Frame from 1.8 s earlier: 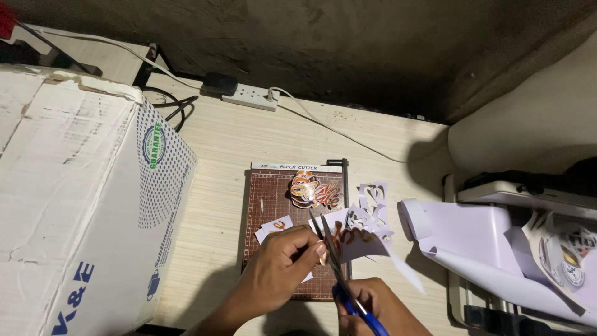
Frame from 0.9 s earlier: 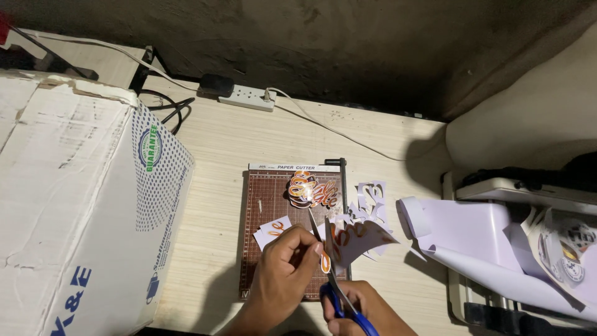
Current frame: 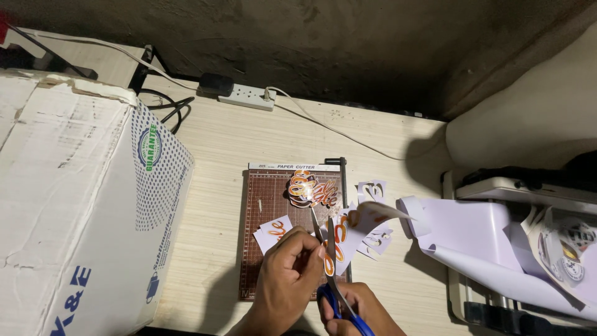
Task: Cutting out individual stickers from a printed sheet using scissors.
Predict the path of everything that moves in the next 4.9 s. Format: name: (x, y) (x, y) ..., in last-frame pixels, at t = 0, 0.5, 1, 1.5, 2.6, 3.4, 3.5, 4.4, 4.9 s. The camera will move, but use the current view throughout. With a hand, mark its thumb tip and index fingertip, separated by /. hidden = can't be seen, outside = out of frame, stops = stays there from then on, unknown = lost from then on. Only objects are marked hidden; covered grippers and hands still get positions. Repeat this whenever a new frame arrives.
blue-handled scissors: (334, 287) (332, 286) (322, 288) (331, 288) (344, 277) (347, 270) (347, 270) (342, 270) (342, 270)
white sticker sheet with orange Eagle lettering: (346, 233) (344, 234) (329, 237) (325, 229) (315, 226) (309, 237) (310, 238) (312, 243) (313, 243)
left hand: (323, 250)/(318, 257) (324, 253)/(317, 260) (345, 213)/(336, 214) (314, 203)/(304, 208) (293, 216)/(289, 213) (291, 249)/(295, 242) (293, 250)/(296, 238) (300, 265)/(294, 239) (301, 266)/(294, 239)
right hand: (329, 328)/(334, 319) (329, 325)/(336, 321) (325, 329)/(332, 325) (332, 329)/(340, 324) (347, 316)/(353, 312) (343, 309)/(351, 305) (342, 307)/(350, 303) (330, 304)/(337, 302) (329, 303)/(334, 303)

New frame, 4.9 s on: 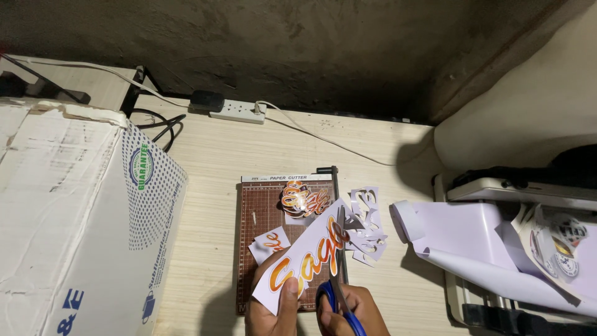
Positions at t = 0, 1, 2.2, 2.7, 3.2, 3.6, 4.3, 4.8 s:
blue-handled scissors: (337, 283) (345, 274) (353, 270) (361, 276) (343, 266) (337, 274) (337, 278) (339, 286)
white sticker sheet with orange Eagle lettering: (305, 258) (306, 264) (300, 266) (292, 267) (301, 247) (284, 238) (294, 240) (297, 231)
left hand: (294, 281)/(287, 255) (292, 283)/(291, 256) (281, 278)/(284, 252) (265, 276)/(278, 253) (292, 268)/(309, 250) (305, 245)/(312, 244) (296, 247)/(301, 253) (294, 240)/(296, 224)
right hand: (325, 318)/(331, 318) (335, 313)/(340, 311) (352, 311)/(358, 308) (376, 317)/(384, 315) (332, 296)/(338, 301) (327, 305)/(335, 306) (331, 316)/(333, 309) (339, 326)/(347, 322)

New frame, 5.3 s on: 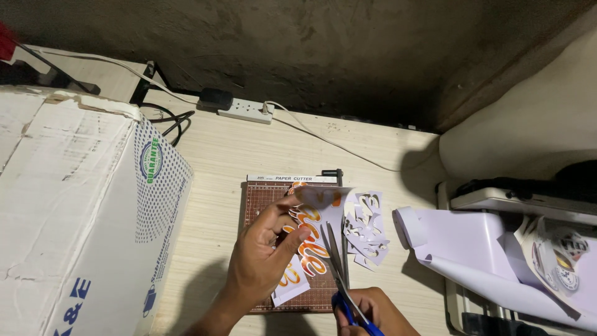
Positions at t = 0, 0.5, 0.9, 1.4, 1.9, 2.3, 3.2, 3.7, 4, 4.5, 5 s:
white sticker sheet with orange Eagle lettering: (318, 226) (328, 223) (332, 216) (339, 226) (341, 228) (341, 230) (346, 232) (340, 237) (327, 240) (316, 244) (320, 247)
left hand: (305, 232)/(304, 200) (298, 236)/(300, 229) (308, 236)/(301, 251) (311, 239)/(303, 255) (316, 243)/(311, 254) (316, 243)/(314, 253) (323, 249)/(316, 256) (324, 258)/(324, 258) (324, 260)/(330, 260) (323, 261)/(330, 261) (325, 262)/(330, 265)
right hand: (345, 328)/(352, 326) (338, 330)/(349, 326) (326, 334)/(335, 327) (335, 334)/(343, 329) (344, 332)/(353, 330) (343, 329)/(355, 330) (333, 335)/(338, 326) (334, 334)/(340, 326) (332, 335)/(338, 327) (326, 333)/(335, 326) (326, 332)/(336, 328)

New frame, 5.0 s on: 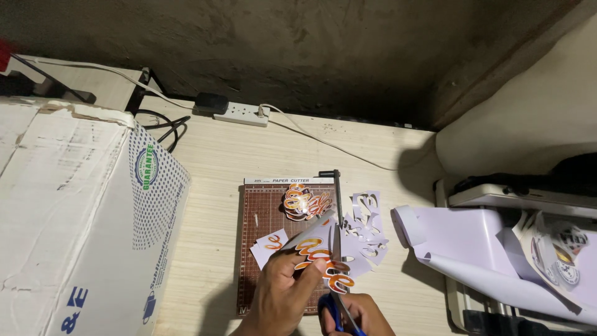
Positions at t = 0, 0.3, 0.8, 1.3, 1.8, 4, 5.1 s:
blue-handled scissors: (335, 292) (337, 292) (338, 282) (328, 265) (327, 268) hidden (335, 261)
white sticker sheet with orange Eagle lettering: (317, 248) (320, 248) (320, 241) (308, 230) (312, 236) (324, 229) (328, 226)
left hand: (322, 263)/(328, 266) (321, 262)/(328, 268) (320, 245)/(323, 256) (312, 236)/(316, 253) (315, 242)/(321, 259) (313, 232)/(307, 248) (316, 231)/(309, 243)
right hand: (326, 334)/(337, 328) (338, 330)/(345, 328) (335, 320)/(341, 314) (319, 300)/(319, 294) (318, 300)/(313, 294) unknown

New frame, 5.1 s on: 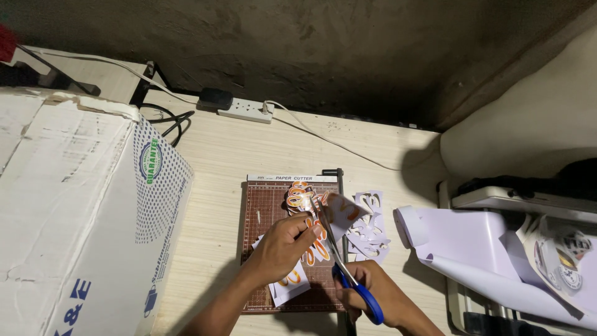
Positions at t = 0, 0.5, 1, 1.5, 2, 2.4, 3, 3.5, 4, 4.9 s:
blue-handled scissors: (338, 259) (337, 255) (341, 258) (338, 257) (333, 260) (329, 266) (328, 269) (327, 269) (325, 274) (327, 278)
white sticker sheet with orange Eagle lettering: (332, 223) (336, 230) (337, 236) (337, 235) (340, 237) (333, 243) (319, 231) (323, 232) (322, 241) (322, 242)
left hand: (320, 229)/(312, 240) (323, 233)/(305, 250) (320, 237)/(317, 255) (322, 233)/(312, 243) (324, 234)/(317, 244) (334, 235)/(316, 213) (314, 206)/(307, 218) (309, 210)/(306, 215) (312, 212)/(308, 220) (309, 210)/(300, 225)
right hand: (338, 294)/(345, 297) (343, 293)/(344, 288) (352, 295)/(355, 291) (346, 300)/(350, 297) (335, 302)/(337, 297) (336, 308)/(337, 301) (337, 310)/(337, 304) (334, 306)/(333, 301) (331, 314)/(335, 307) (333, 318)/(335, 310)

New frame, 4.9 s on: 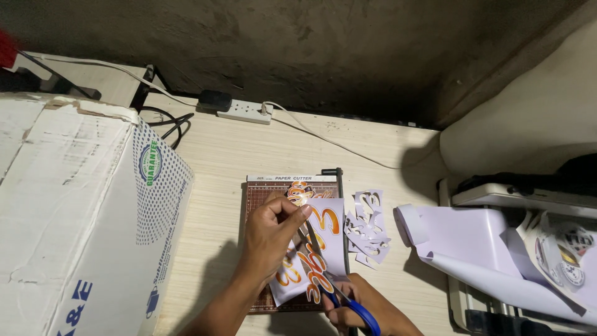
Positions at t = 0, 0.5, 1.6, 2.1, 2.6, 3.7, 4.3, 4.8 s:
blue-handled scissors: (326, 278) (331, 273) (331, 275) (333, 271) (337, 265) stops
white sticker sheet with orange Eagle lettering: (321, 243) (327, 234) (331, 238) (327, 233) (323, 225) stops
left hand: (308, 211)/(298, 226) (302, 215)/(292, 230) (301, 225)/(292, 232) (298, 233)/(300, 230) (306, 250)/(311, 250) (304, 248)/(315, 246) (311, 252)/(318, 248) (314, 255)/(319, 255)
right hand: (333, 318)/(335, 310) (335, 313)/(339, 306) (336, 320)/(337, 306) (335, 314)/(339, 303) (334, 305)/(337, 298) (342, 312)/(345, 302) (330, 304)/(333, 299) (326, 301)/(330, 298)

